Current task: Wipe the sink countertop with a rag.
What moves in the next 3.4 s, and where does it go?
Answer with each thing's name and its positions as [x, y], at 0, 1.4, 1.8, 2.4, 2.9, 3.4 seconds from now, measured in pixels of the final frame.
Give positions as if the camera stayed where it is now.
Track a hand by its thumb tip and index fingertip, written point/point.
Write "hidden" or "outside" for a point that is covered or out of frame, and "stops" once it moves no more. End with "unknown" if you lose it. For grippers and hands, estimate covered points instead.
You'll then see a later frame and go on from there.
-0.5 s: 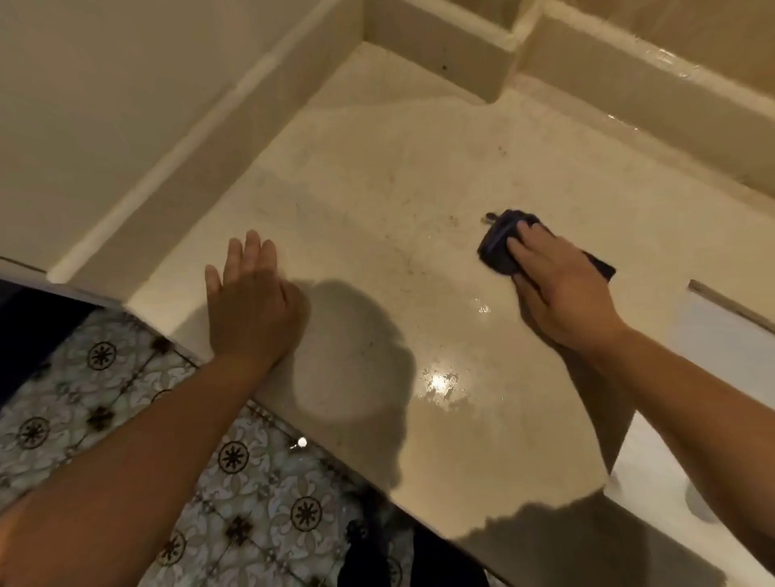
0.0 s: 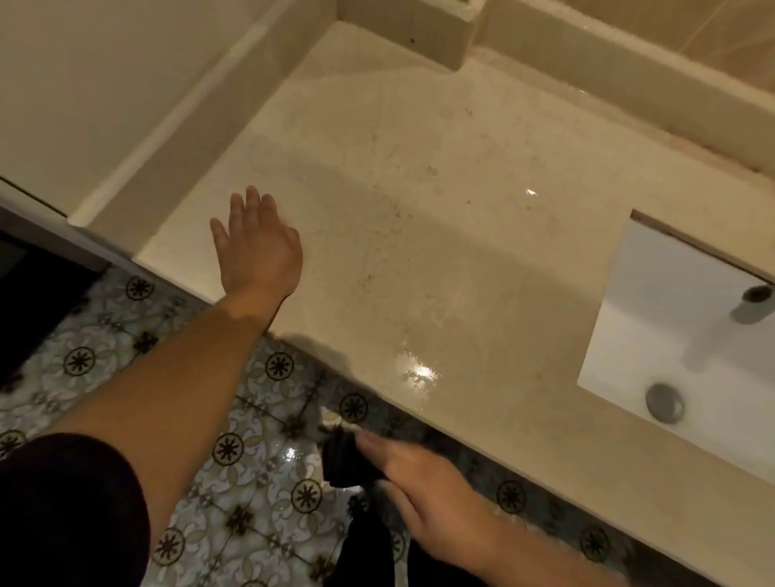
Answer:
dark blue rag: [351, 458] [386, 437] [499, 561] [601, 543] [529, 302] [465, 332]
left hand: [281, 226]/[261, 197] [276, 229]/[264, 201] [454, 434]/[461, 320] [577, 508]/[572, 491] [453, 296]/[458, 299] [353, 373]/[392, 337]
right hand: [379, 471]/[351, 439] [384, 445]/[356, 412] [495, 529]/[459, 462] [615, 585]/[603, 504] [585, 310]/[566, 300] [491, 386]/[486, 377]

